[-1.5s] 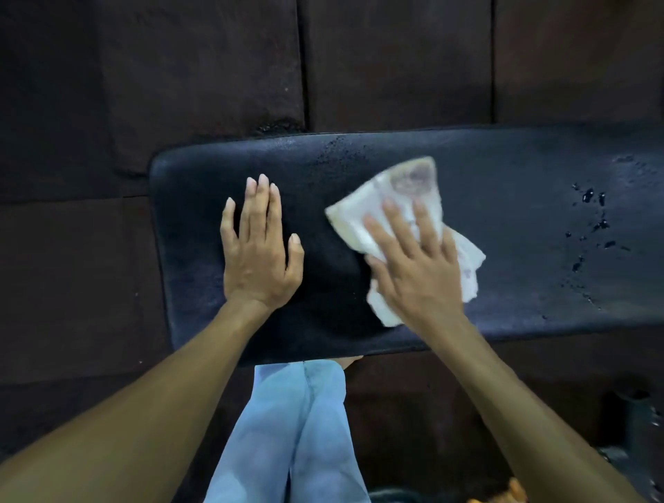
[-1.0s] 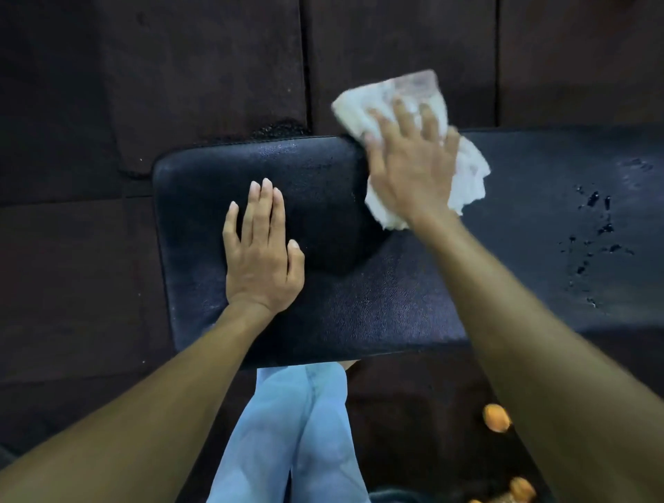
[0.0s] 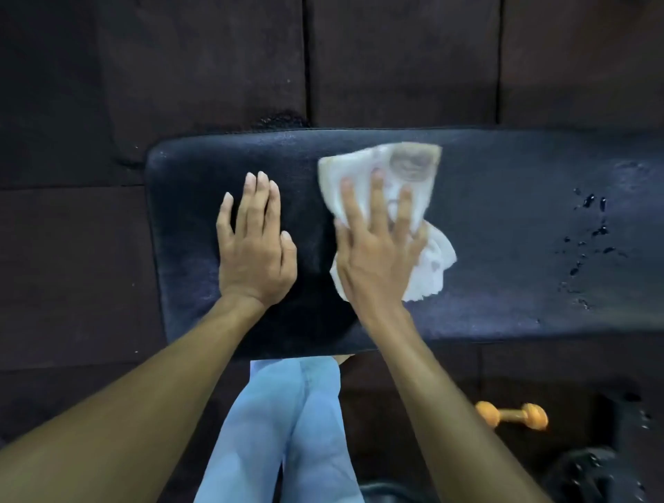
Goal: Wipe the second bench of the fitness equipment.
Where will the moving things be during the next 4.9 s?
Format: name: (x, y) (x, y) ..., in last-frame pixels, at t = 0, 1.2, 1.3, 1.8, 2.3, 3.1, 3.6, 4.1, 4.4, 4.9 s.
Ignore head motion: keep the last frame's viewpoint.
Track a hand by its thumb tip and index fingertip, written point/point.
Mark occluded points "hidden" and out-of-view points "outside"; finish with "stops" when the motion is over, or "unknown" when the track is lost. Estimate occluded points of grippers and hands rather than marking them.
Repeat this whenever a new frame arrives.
stained white cleaning cloth: (386, 218) (579, 200) (592, 256) (582, 167) outside (620, 182) outside (594, 240) (653, 206) outside
left hand: (280, 230)/(264, 181) (455, 204)/(445, 166) (454, 205)/(443, 167) (451, 206)/(443, 165) (449, 205)/(442, 161) (447, 205)/(433, 160) (449, 205)/(434, 161) (449, 204)/(434, 160) (454, 206)/(436, 161) (541, 211)/(521, 172)
right hand: (344, 216)/(351, 184) (545, 196)/(558, 163) (553, 256)/(560, 224) (554, 149)/(574, 114) (652, 152)/outside (586, 153)/(600, 129) (656, 198)/(663, 175) (545, 247)/(548, 213) (599, 184)/(633, 157) outside

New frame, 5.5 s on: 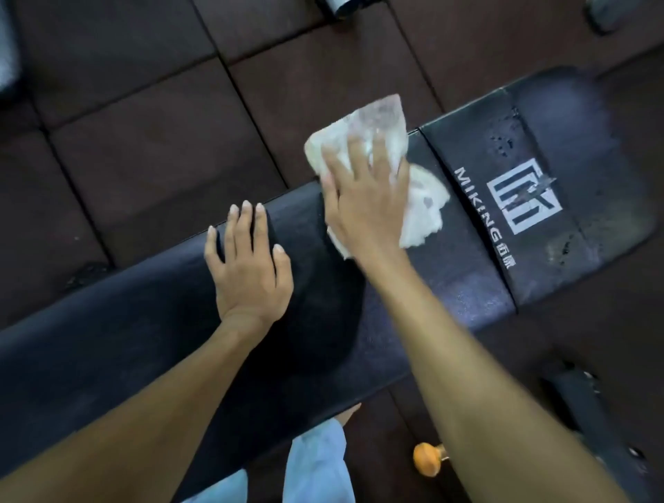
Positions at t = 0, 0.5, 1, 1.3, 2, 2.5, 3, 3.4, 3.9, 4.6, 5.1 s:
stained white cleaning cloth: (373, 176) (402, 191) (428, 209) (335, 245) (365, 219) (348, 263) (444, 271) (472, 314) (472, 328) (519, 192) (499, 137)
left hand: (274, 244)/(252, 207) (270, 247)/(253, 209) (241, 281)/(226, 238) (241, 282)/(227, 240) (239, 283)/(225, 241) (239, 282)/(227, 241) (242, 283)/(229, 242) (246, 280)/(228, 240) (326, 243)/(304, 205) (406, 192)/(389, 151) (402, 193)/(389, 151)
right hand: (331, 171)/(331, 151) (357, 185)/(366, 150) (391, 195)/(395, 168) (298, 255)/(293, 225) (324, 211)/(333, 180) (310, 271)/(308, 235) (408, 269)/(414, 233) (424, 300)/(445, 263) (455, 325)/(455, 290) (479, 166)/(497, 138) (459, 132)/(461, 104)

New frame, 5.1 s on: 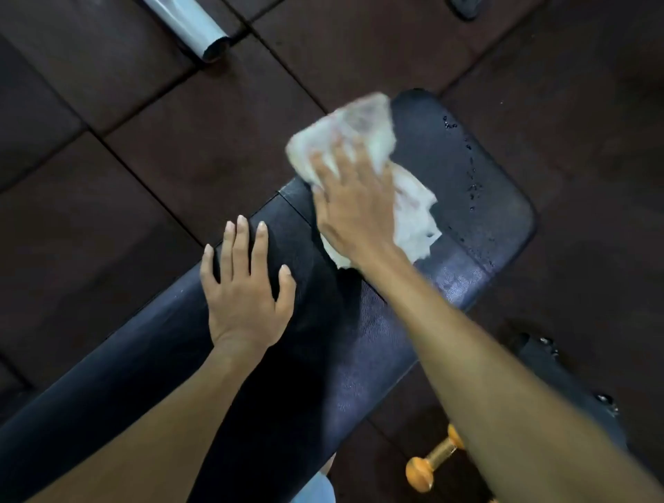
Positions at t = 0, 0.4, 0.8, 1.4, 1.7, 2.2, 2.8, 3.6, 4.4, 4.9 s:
stained white cleaning cloth: (361, 180) (373, 176) (444, 289) (458, 245) (513, 207) (402, 119) (453, 162) (414, 139) (404, 130) (481, 179)
left hand: (278, 266)/(253, 226) (278, 266)/(253, 225) (279, 267)/(254, 226) (294, 251)/(261, 224) (352, 205)/(322, 169) (348, 209)/(320, 172) stops
right hand: (319, 187)/(316, 156) (335, 179)/(330, 150) (406, 297)/(401, 258) (431, 261)/(421, 228) (486, 204)/(487, 171) (373, 121)/(367, 96) (402, 153)/(420, 117) (381, 145)/(373, 118) (362, 133)/(359, 107) (447, 152)/(460, 126)

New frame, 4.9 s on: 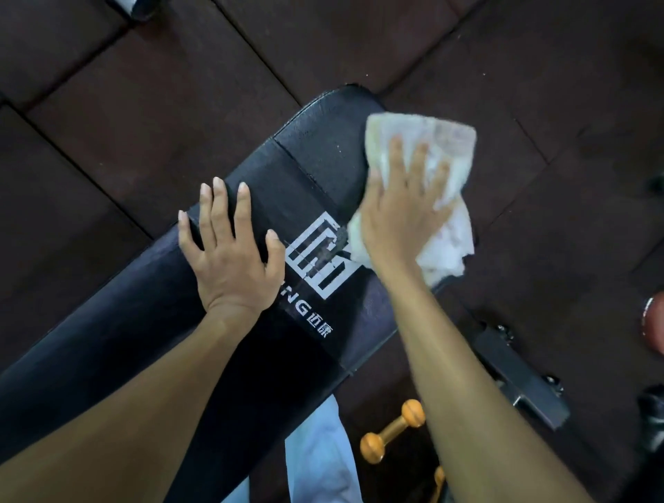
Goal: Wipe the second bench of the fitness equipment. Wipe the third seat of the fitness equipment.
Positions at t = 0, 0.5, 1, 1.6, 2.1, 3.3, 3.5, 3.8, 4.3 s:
stained white cleaning cloth: (415, 197) (418, 199) (362, 108) (400, 394) hidden hidden hidden hidden hidden
left hand: (264, 229)/(232, 186) (264, 228)/(233, 186) (266, 231)/(236, 187) (106, 425)/(115, 378) unknown
right hand: (377, 166)/(396, 134) (378, 200)/(383, 159) (322, 73)/(329, 66) (399, 358)/(393, 315) unknown

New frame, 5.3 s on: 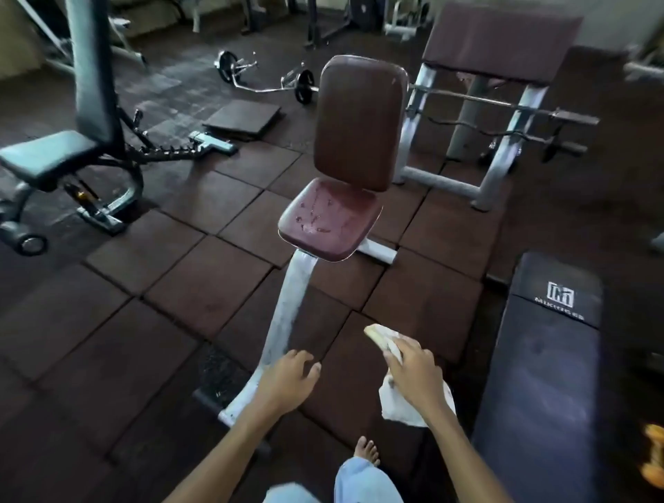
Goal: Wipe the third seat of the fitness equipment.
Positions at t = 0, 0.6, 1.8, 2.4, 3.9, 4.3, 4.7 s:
stained white cleaning cloth: (408, 376) (364, 227) (340, 199) (333, 195) (338, 201) (312, 202) (324, 198)
left hand: (319, 362)/(312, 355) (318, 229)/(319, 239) (299, 231)/(283, 232) stops
right hand: (387, 351)/(387, 343) (351, 216)/(349, 215) (332, 208)/(325, 202) (329, 205)/(321, 198) (334, 210)/(324, 204) (305, 210)/(294, 206) (313, 204)/(305, 197)

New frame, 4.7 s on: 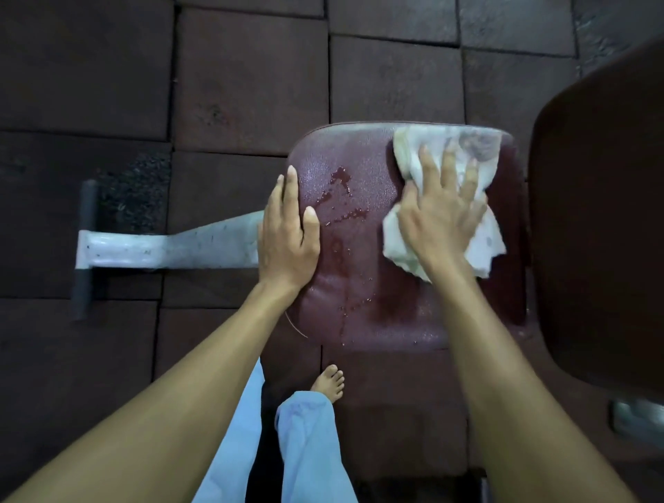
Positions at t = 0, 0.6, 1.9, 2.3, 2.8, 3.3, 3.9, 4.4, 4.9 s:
stained white cleaning cloth: (444, 201) (417, 175) (437, 240) (455, 298) (333, 288) (350, 311) (339, 272) (364, 273) (471, 282)
left hand: (306, 206)/(287, 168) (297, 239)/(278, 203) (269, 221)/(265, 191) (342, 174)/(352, 134) (338, 174)/(349, 136) (344, 176)/(357, 133) (321, 171)/(354, 139) (325, 170)/(354, 140) (326, 176)/(350, 139)
right hand: (409, 184)/(421, 151) (377, 164)/(383, 127) (395, 214)/(419, 181) (417, 288)/(445, 254) (299, 276)/(326, 250) (328, 295)/(361, 280) (327, 243)/(359, 238) (340, 263)/(369, 244) (459, 244)/(495, 235)

